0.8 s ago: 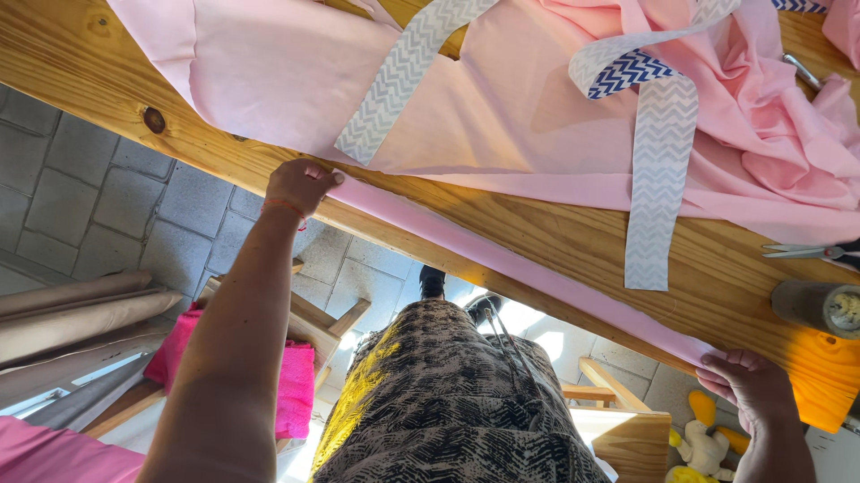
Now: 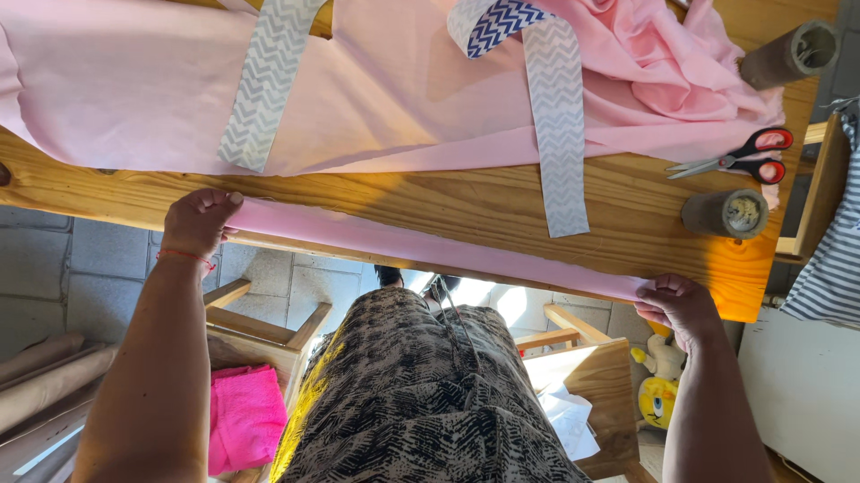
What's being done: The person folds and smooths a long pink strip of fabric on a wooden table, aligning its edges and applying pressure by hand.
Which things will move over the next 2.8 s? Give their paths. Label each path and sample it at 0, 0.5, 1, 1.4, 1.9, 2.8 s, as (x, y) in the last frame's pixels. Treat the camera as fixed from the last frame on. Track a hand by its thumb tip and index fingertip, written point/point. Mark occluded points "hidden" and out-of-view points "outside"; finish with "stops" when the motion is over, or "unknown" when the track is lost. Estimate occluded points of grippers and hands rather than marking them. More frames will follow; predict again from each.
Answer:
left hand: (239, 196)/(233, 203) (234, 195)/(232, 202) (241, 199)/(240, 197) (336, 222)/(337, 201) (463, 258)/(473, 256) (454, 266)/(465, 261)
right hand: (636, 292)/(641, 286) (639, 286)/(653, 287) (639, 284)/(651, 280) (611, 276)/(631, 260) (521, 268)/(519, 265) (530, 277)/(514, 271)

